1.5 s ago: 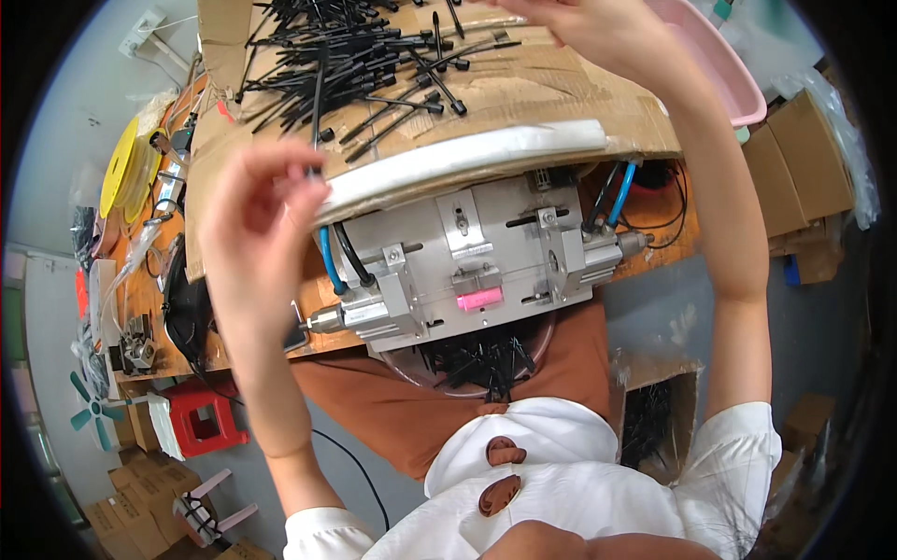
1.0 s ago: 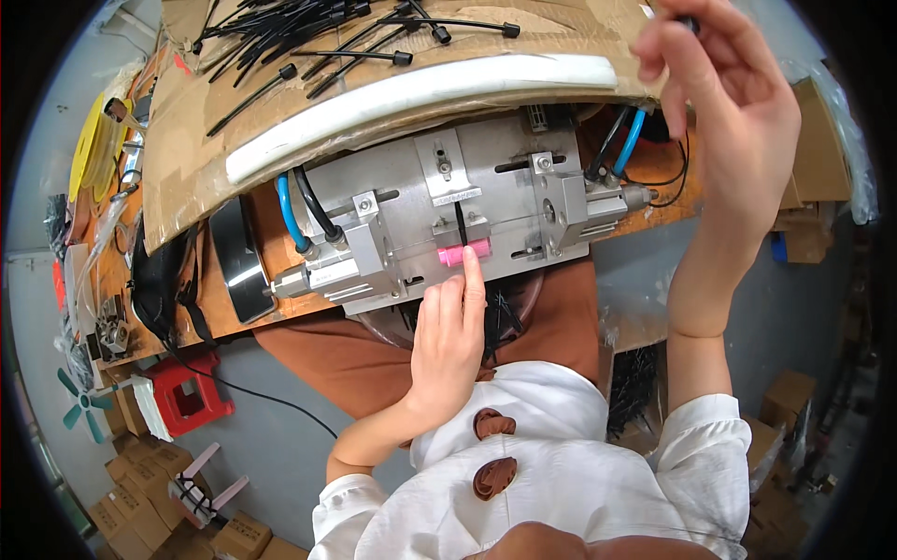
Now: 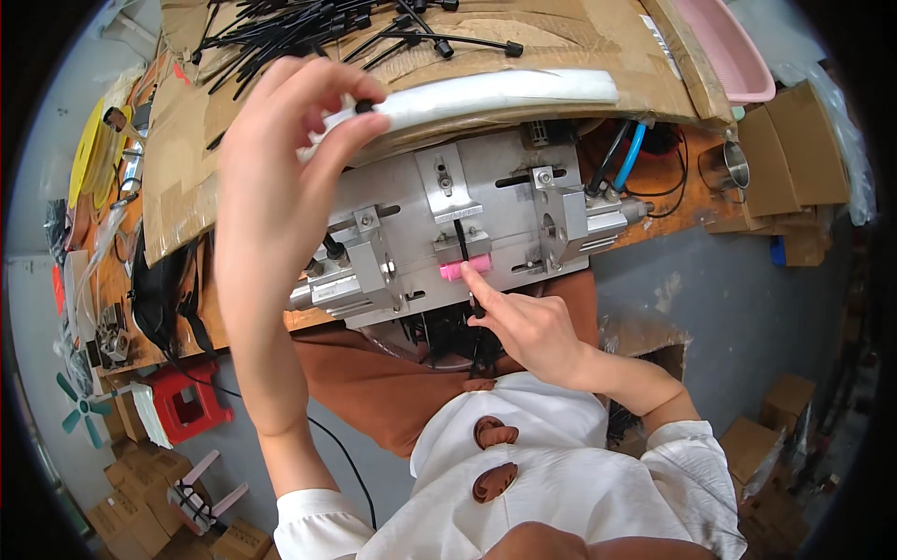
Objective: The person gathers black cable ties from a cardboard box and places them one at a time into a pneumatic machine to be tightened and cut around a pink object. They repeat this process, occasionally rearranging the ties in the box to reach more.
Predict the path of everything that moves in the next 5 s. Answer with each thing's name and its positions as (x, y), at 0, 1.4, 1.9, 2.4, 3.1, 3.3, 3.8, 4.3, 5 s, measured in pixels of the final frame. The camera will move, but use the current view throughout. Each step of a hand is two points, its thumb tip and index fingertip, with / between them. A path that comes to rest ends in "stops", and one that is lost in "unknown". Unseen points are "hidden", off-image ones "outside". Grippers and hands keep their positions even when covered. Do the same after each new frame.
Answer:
black cable tie: (460, 39) (466, 262) (465, 266) hidden hidden hidden hidden hidden hidden
black cable tie: hidden (289, 120) (244, 138) (465, 250) hidden hidden hidden hidden hidden
black cable tie: hidden (365, 71) (360, 73) (411, 161) (464, 260) (466, 259) hidden hidden hidden
black cable tie: hidden (353, 58) (353, 58) (353, 58) (426, 70) (399, 86) (465, 253) (468, 271) hidden
black cable tie: hidden (426, 30) (426, 30) (426, 30) (426, 30) (426, 30) (466, 168) (489, 265) hidden
pile of black cable ties: (287, 31) (287, 31) (287, 31) (287, 31) (287, 31) (287, 31) (287, 31) (287, 31) (280, 13)
left hand: (372, 126)/(363, 106) (287, 122)/(273, 117) (295, 217)/(284, 195) (467, 326)/(472, 266) (409, 64)/(394, 52) (419, 92)/(387, 77) (465, 334)/(468, 274) (444, 344)/(440, 275) (360, 23)/(336, 8)
right hand: (483, 323)/(466, 266) (477, 322)/(467, 269) (426, 39)/(405, 24) (611, 14)/outside (477, 319)/(467, 273) (481, 313)/(465, 260) outside (494, 318)/(494, 272) outside

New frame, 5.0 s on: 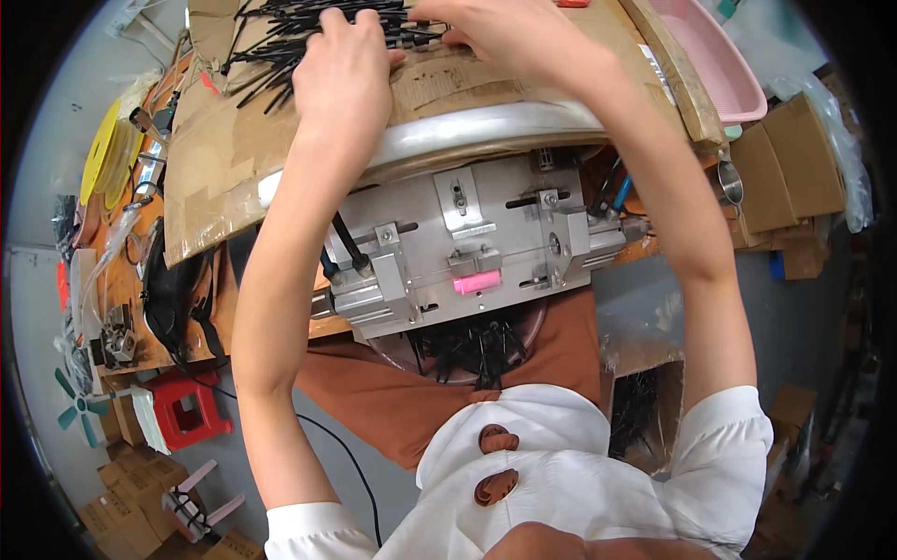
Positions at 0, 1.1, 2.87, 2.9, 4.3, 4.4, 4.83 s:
black cable tie: hidden (486, 73) (477, 269) (476, 267) hidden hidden hidden
black cable tie: hidden hidden hidden hidden (307, 27) (354, 21) (412, 100)
left hand: (385, 50)/(364, 34) (465, 348)/(480, 297) (478, 344)/(482, 285) (476, 343)/(480, 283) (314, 39)/(310, 22) (336, 39)/(337, 22) (431, 143)/(428, 117)
right hand: (457, 32)/(432, 10) (606, 75)/(592, 59) (533, 30)/(529, 20) (552, 46)/(545, 31) (570, 41)/(579, 34) (673, 43)/(681, 41) (490, 28)/(496, 17)

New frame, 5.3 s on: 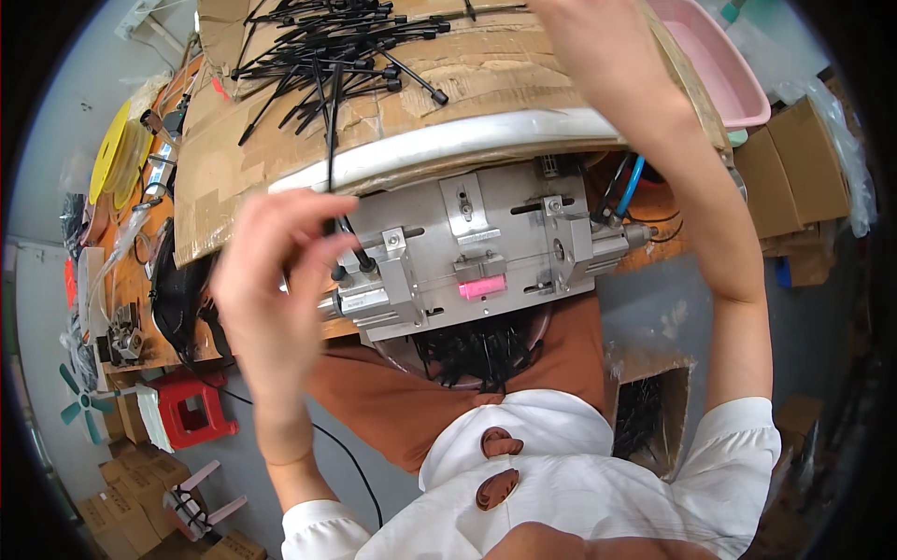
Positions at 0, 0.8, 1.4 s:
black cable tie: (332, 147) (481, 273) hidden
black cable tie: (491, 10) (540, 287) (483, 275)
left hand: (346, 254)/(338, 199) (486, 342)/(478, 283) (429, 342)/(410, 276)
right hand: (538, 11)/outside (531, 308)/(540, 255) (497, 338)/(491, 276)

